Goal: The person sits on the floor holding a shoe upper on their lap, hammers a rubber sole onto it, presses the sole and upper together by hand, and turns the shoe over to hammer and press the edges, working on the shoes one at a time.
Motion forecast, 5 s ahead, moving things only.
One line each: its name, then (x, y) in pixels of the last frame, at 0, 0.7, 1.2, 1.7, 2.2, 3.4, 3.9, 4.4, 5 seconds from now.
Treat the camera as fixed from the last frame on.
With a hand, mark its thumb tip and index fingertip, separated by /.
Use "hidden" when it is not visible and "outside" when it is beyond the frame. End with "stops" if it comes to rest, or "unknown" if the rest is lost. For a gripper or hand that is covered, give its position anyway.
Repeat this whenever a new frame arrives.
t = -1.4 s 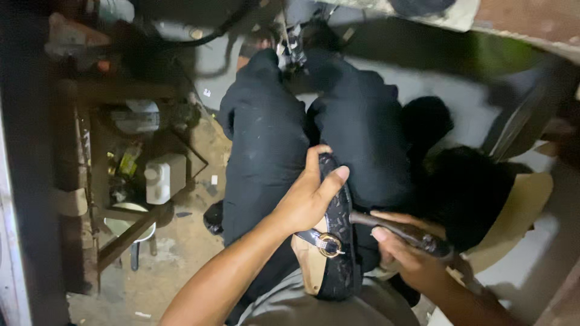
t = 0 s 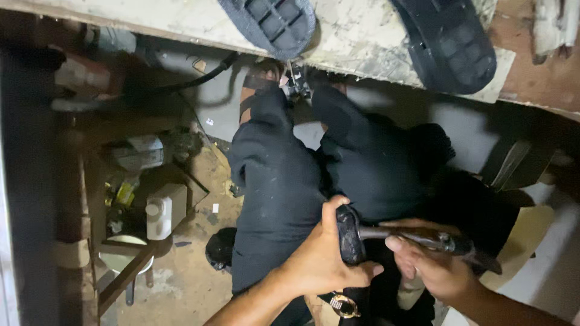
hammer with white wrapped handle: (431, 245) (457, 279) outside outside outside outside (421, 287) (421, 277) (438, 263)
black buckled shoe with rubber sole: (348, 267) (343, 266) outside outside outside (336, 215) (336, 224) (338, 238) (356, 284)
left hand: (377, 274)/(340, 197) (377, 294)/(358, 211) outside/(392, 318) outside outside/(408, 322) (319, 234)/(347, 230) (319, 247)/(355, 246) (313, 257)/(362, 260) (340, 299)/(326, 223)
right hand: (395, 240)/(386, 232) (410, 275)/(394, 239) outside/(417, 315) outside outside/(428, 280) (378, 304)/(381, 284) (380, 272)/(381, 251) (387, 263)/(382, 234) (412, 260)/(389, 244)

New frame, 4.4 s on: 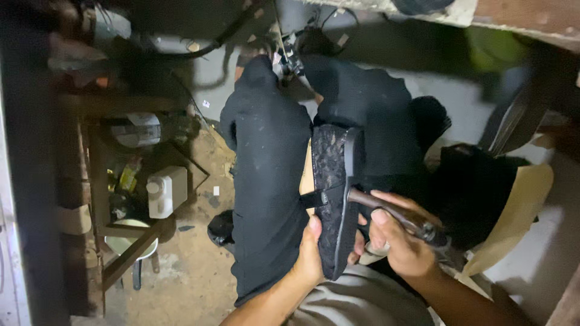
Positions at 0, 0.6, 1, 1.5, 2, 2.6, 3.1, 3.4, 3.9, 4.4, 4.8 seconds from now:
hammer with white wrapped handle: (417, 228) (434, 214) (421, 208) (430, 197) (434, 191) (421, 219) (438, 196) (430, 199) (440, 206) (435, 306) outside
black buckled shoe with rubber sole: (333, 199) (350, 234) (336, 228) (339, 219) (339, 224) (339, 221) (319, 218) (323, 217) (334, 238) (356, 292) (323, 239)
left hand: (309, 217)/(359, 221) (334, 247)/(319, 179) (323, 174)/(330, 154) (338, 174)/(343, 160) (342, 183)/(343, 169) (341, 172)/(342, 157) (344, 190)/(348, 165) (343, 203)/(341, 172) (344, 247)/(338, 194) (343, 314)/(340, 269) (271, 256)/(327, 242)
right hand: (382, 217)/(377, 192) (407, 213)/(384, 201) (397, 206)/(376, 197) (389, 204)/(374, 197) (384, 196)/(371, 188) (376, 223)/(362, 207) (400, 190)/(390, 202) (390, 197)/(373, 191) (408, 212)/(380, 200) (392, 323)/(389, 239) outside

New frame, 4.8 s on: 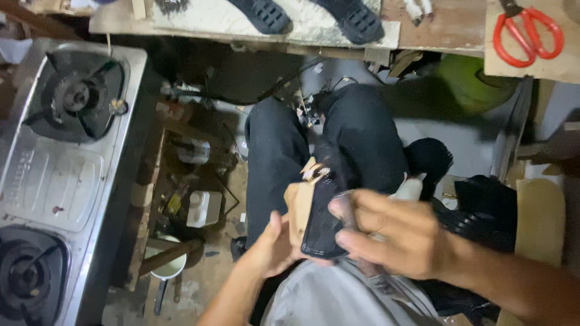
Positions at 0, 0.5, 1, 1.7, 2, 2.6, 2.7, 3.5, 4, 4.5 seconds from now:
hammer with white wrapped handle: (364, 240) (415, 225) (410, 216) (430, 241) (415, 214) (416, 202) (422, 218) (415, 197) (474, 153) (470, 215)
black buckled shoe with rubber sole: (322, 204) (329, 194) (332, 198) (330, 189) (332, 197) (331, 186) (331, 187) (320, 132) (325, 133) (327, 134)
left hand: (279, 210)/(327, 212) (324, 208)/(334, 203) (328, 215)/(336, 210) (323, 204)/(339, 201) (326, 211)/(339, 206) (325, 202)/(338, 193) (320, 203)/(332, 189) (277, 144)/(279, 129) (282, 137)/(282, 124) (281, 135)/(281, 123)
right hand: (348, 251)/(343, 223) (389, 226)/(378, 214) (370, 224)/(367, 226) (384, 246)/(386, 249) (392, 216)/(409, 235) (385, 204)/(401, 218) (389, 224)/(402, 241) (379, 208)/(377, 168) (385, 184)/(395, 175) (383, 205)/(376, 180)

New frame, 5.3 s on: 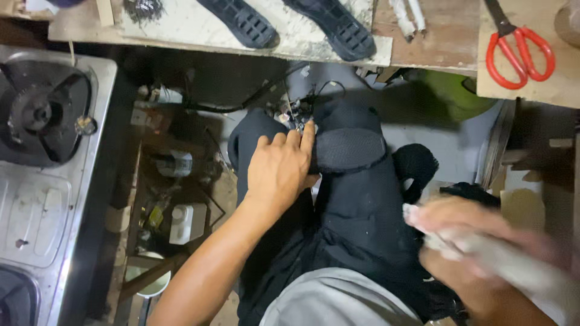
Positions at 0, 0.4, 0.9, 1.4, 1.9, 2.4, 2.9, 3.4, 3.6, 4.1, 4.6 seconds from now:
hammer with white wrapped handle: (512, 263) (551, 285) (406, 177) (398, 156) (366, 176) (470, 262) (422, 246) (381, 174) (358, 136) (430, 177) (386, 162)
black buckled shoe with rubber sole: (326, 151) (324, 151) (321, 154) (321, 156) (315, 157) (315, 145) (317, 136) (318, 133) (314, 137) (319, 140) (316, 143)
left hand: (312, 181)/(307, 119) (310, 181)/(305, 124) (304, 183)/(299, 127) (311, 184)/(305, 132) (298, 188)/(288, 134) (292, 176)/(265, 138) (292, 162)/(266, 129) (289, 154)/(267, 131) (289, 156)/(267, 131) (289, 162)/(269, 133) (288, 164)/(268, 134)
right hand: (413, 245)/(415, 212) (434, 247)/(426, 226) (412, 191)/(420, 184) (384, 184)/(388, 177) (354, 198)/(357, 187) (448, 265)/(429, 235) (392, 252)/(362, 228) (344, 186)/(347, 173) (355, 175)/(356, 158) (402, 209)/(405, 185) (384, 189)/(390, 173)

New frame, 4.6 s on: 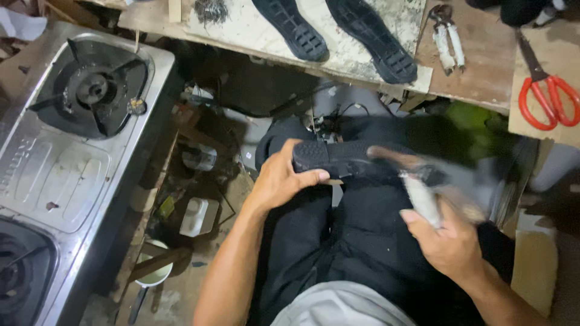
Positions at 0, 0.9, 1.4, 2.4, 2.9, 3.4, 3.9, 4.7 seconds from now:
hammer with white wrapped handle: (420, 190) (417, 214) (434, 187) (499, 86) stops
black buckled shoe with rubber sole: (353, 162) (347, 166) (348, 163) (340, 157) (368, 177) (339, 193) (342, 191) (351, 173)
left hand: (324, 178)/(306, 147) (318, 187)/(298, 150) (316, 178)/(297, 145) (306, 159)/(292, 142) (343, 208)/(329, 162) (334, 203)/(322, 172) (339, 212)/(324, 174) (315, 205)/(321, 171)
right hand: (412, 217)/(421, 202) (387, 229)/(398, 209) (423, 211)/(434, 196) (418, 179)/(422, 165) (376, 210)/(383, 181) (366, 212)/(361, 191) (369, 218)/(364, 198) (354, 221)/(376, 170)

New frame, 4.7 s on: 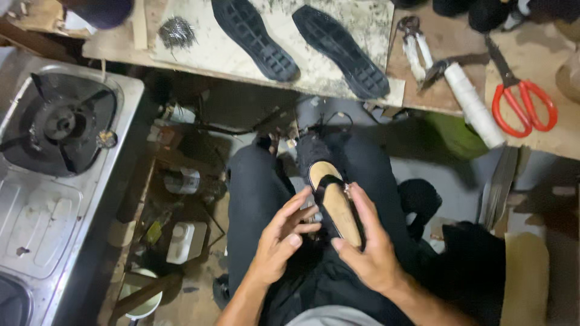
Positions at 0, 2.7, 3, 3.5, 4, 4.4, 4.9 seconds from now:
black shoe upper with bare tan bottom: hidden (281, 104) (282, 169) (291, 203) (292, 224) (328, 260) (328, 258)
left hand: (293, 229)/(299, 192) (249, 145)/(215, 112) (246, 165)/(246, 143) (263, 193)/(261, 166) (285, 222)/(278, 183) (324, 266)/(313, 201) (327, 264)/(322, 202)
right hand: (336, 241)/(354, 188) (311, 142)/(307, 107) (321, 210)/(340, 153) (359, 226)/(335, 209) (352, 230)/(331, 216) (344, 212)/(318, 212) (334, 229)/(327, 212)

